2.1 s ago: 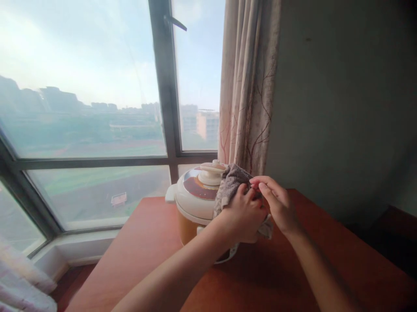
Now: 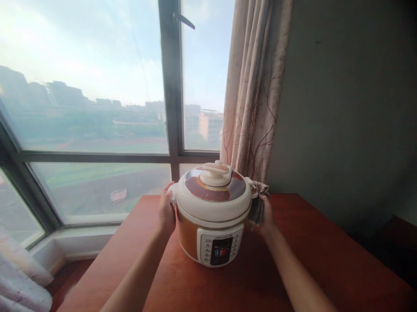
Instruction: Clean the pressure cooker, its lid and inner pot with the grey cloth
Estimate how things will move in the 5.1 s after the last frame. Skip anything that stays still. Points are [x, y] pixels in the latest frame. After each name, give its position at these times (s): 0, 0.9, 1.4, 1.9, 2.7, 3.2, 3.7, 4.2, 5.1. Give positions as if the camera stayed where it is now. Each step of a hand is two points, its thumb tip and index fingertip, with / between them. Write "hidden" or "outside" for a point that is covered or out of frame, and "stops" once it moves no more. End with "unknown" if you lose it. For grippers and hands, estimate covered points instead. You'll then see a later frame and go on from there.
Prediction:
grey patterned cloth: [258, 201] [252, 226] [250, 178] [258, 201] [244, 233] [255, 206] [249, 236] [251, 199] [252, 214]
right hand: [257, 192]/[248, 194] [246, 237]/[249, 216] [244, 165]/[244, 164] [254, 191]/[250, 193] [224, 267]/[229, 234] [246, 216]/[255, 196] [246, 229]/[244, 220] [245, 209]/[246, 187] [248, 192]/[244, 195]

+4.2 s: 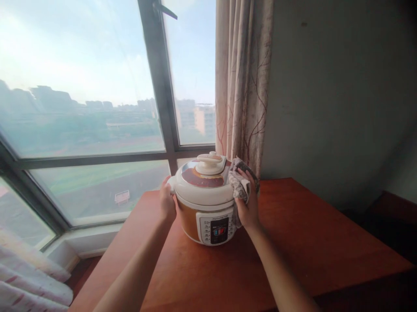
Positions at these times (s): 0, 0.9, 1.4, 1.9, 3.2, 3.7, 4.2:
grey patterned cloth: [242, 184] [246, 199] [242, 218] [237, 244] [246, 210] hidden hidden
right hand: [236, 193]/[236, 173] [242, 180]/[238, 183] unknown

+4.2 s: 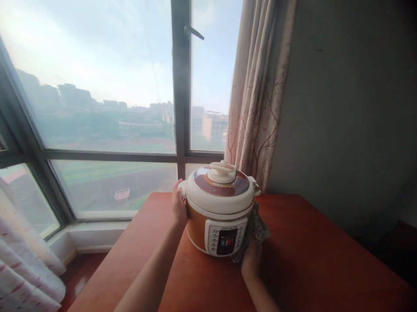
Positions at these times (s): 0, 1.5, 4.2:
grey patterned cloth: hidden [226, 270] [246, 274]

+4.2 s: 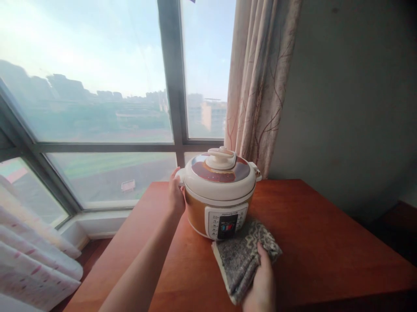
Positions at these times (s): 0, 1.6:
grey patterned cloth: [245, 256] [217, 178]
right hand: [255, 240]/[242, 231] [207, 208]/[200, 185]

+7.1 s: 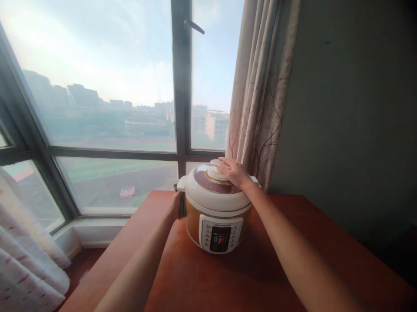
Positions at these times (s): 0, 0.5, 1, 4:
grey patterned cloth: [181, 203] [181, 211] [180, 222] [176, 206]

